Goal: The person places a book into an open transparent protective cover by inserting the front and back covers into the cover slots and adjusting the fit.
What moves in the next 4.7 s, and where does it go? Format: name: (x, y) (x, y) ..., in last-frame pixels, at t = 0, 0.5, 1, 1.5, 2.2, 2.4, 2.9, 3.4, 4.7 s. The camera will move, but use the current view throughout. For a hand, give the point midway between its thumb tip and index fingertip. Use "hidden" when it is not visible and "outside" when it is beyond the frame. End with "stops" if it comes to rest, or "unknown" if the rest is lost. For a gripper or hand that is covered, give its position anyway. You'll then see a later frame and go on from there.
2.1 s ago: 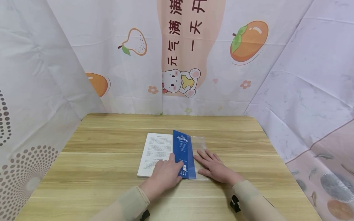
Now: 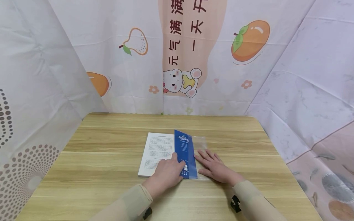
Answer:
left hand: (186, 173) (186, 173) (186, 173) (186, 174) (180, 152) (177, 150) (178, 150) (180, 152) (182, 155)

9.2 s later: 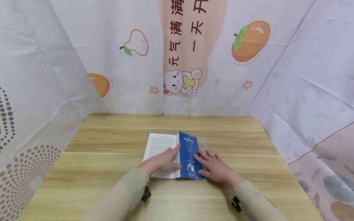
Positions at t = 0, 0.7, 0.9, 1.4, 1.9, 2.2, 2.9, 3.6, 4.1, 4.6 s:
transparent plastic book cover: (199, 152) (199, 152) (199, 152) (199, 152) (198, 153) (198, 153) (197, 154) (195, 155) (193, 155) (191, 154)
left hand: (184, 155) (186, 157) (187, 158) (187, 159) (188, 163) (187, 162) (187, 162) (188, 160) (187, 158) (181, 160)

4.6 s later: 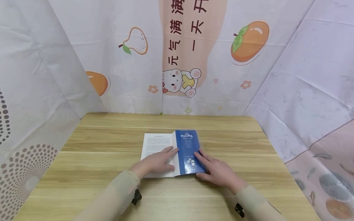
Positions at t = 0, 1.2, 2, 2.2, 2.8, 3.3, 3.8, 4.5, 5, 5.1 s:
blue paperback book: (178, 155) (175, 153) (174, 153) (173, 153) (171, 151) (167, 153) (167, 151) (165, 153) stops
transparent plastic book cover: (190, 153) (188, 147) (184, 146) (182, 146) (176, 147) (170, 148) (169, 149) (165, 150) stops
left hand: (180, 159) (164, 162) (170, 160) (174, 155) (177, 145) (173, 140) (171, 141) (162, 144) (154, 147) (154, 147)
right hand: (199, 165) (199, 155) (195, 154) (193, 154) (184, 159) (177, 167) (177, 175) (178, 178) stops

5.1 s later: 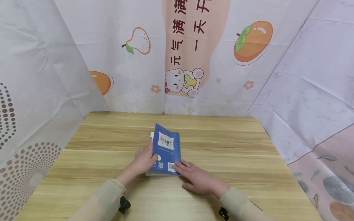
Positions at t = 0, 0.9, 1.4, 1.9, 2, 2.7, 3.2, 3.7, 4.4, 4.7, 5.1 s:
blue paperback book: (165, 152) (165, 153) (166, 153) (168, 154) (169, 154) (175, 156) (176, 156) (176, 155) (178, 152) (179, 151) (182, 149)
transparent plastic book cover: (165, 150) (165, 152) (166, 153) (168, 154) (169, 154) (175, 156) (176, 156) (176, 155) (178, 152) (179, 151) (182, 149)
left hand: (156, 146) (157, 152) (158, 153) (161, 155) (162, 156) (169, 157) (169, 158) (169, 157) (172, 155) (174, 155) (178, 155)

